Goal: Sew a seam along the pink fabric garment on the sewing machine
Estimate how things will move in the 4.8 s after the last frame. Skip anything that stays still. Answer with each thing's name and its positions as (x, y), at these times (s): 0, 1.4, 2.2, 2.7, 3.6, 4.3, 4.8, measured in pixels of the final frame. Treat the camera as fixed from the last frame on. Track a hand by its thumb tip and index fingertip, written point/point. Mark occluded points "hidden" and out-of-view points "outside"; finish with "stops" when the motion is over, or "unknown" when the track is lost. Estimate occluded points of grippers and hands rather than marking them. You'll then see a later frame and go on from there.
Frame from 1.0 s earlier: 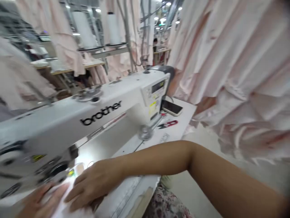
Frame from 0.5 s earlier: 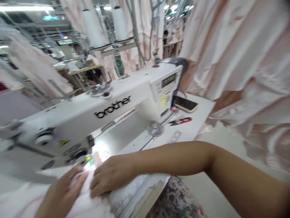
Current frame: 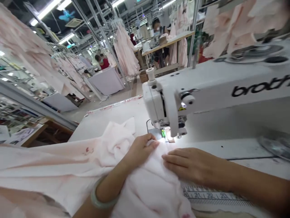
pale pink fabric garment: (116, 154) (114, 153) (114, 151) (113, 165) (115, 161) (115, 159) (115, 156)
left hand: (157, 142)/(154, 146) (159, 136)/(159, 138) (156, 135)/(158, 134) (162, 179)/(162, 178) (164, 179)/(171, 173) (172, 174)/(171, 151) (157, 144)/(155, 142)
right hand: (174, 163)/(165, 163) (173, 151)/(164, 146) (175, 148)/(163, 143) unknown

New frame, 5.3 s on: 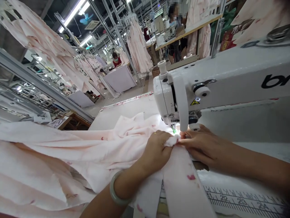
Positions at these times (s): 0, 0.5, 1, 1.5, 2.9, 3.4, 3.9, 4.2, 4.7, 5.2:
left hand: (173, 140)/(173, 146) (171, 151)/(177, 149) (172, 148)/(179, 145) (174, 151)/(173, 160) (172, 153)/(176, 155) (175, 157)/(178, 154) (168, 148)/(173, 144) (173, 150)/(180, 149) (174, 157)/(182, 150) (171, 148)/(176, 145)
right hand: (184, 146)/(179, 151) (190, 155)/(194, 162) (190, 156)/(196, 163) (189, 157)/(198, 164) (183, 141)/(181, 150) (188, 144)/(184, 151) (191, 151)/(194, 158) (190, 153)/(192, 160) (191, 147)/(191, 151) unknown

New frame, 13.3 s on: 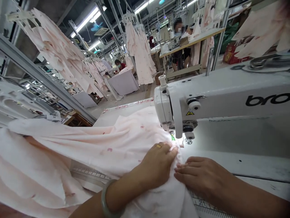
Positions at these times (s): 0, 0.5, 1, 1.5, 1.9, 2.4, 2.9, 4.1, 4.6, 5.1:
pale pink fabric garment: (131, 144) (130, 141) (129, 138) (128, 141) (127, 140) (127, 139) (127, 138) (129, 136) (129, 136) (129, 133)
left hand: (172, 160)/(178, 148) (171, 151)/(171, 154) (166, 159)/(165, 162) (168, 143)/(159, 152) (171, 162)/(170, 164) (173, 164)/(176, 162) (175, 166)/(176, 165) (177, 158)/(170, 159) (175, 156)/(176, 156) (171, 149)/(172, 150)
right hand: (180, 172)/(179, 183) (181, 157)/(174, 163) (180, 160)/(175, 166) (179, 155)/(176, 162) (184, 168)/(176, 172) (182, 154)/(176, 154) (182, 152)/(179, 155) (182, 159)/(186, 167) (182, 159)/(189, 167) (182, 151)/(174, 147)

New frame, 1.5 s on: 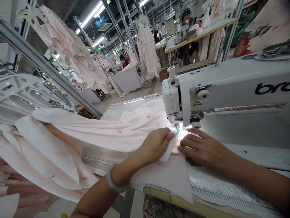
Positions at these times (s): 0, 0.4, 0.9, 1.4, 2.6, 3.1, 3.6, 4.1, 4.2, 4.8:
pale pink fabric garment: (135, 132) (134, 132) (134, 131) (133, 130) (135, 128) (136, 128) (135, 126) stops
left hand: (174, 134)/(165, 143) (176, 152)/(175, 154) (178, 155)/(181, 154) (180, 156)/(180, 156) (182, 148)/(175, 150) (180, 147)/(181, 148) (176, 141)/(177, 142) (172, 137)/(176, 135) (169, 134)/(172, 135) (164, 132)/(168, 133)
right hand: (184, 146)/(181, 153) (189, 157)/(181, 161) (188, 144)/(181, 145) (188, 143)/(184, 146) (187, 149)/(191, 157) (187, 148)/(194, 157) (188, 142)/(179, 139) (189, 139)/(186, 141) (190, 138)/(187, 140) (186, 150)/(193, 157)

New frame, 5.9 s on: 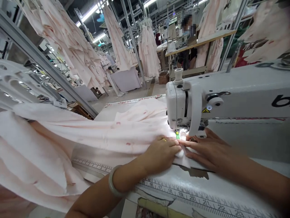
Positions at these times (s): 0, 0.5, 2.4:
left hand: (174, 152)/(179, 153) (178, 154)/(179, 158) (170, 149)/(178, 144)
right hand: (186, 152)/(182, 150) (187, 170)/(185, 171) (187, 152)/(180, 147)

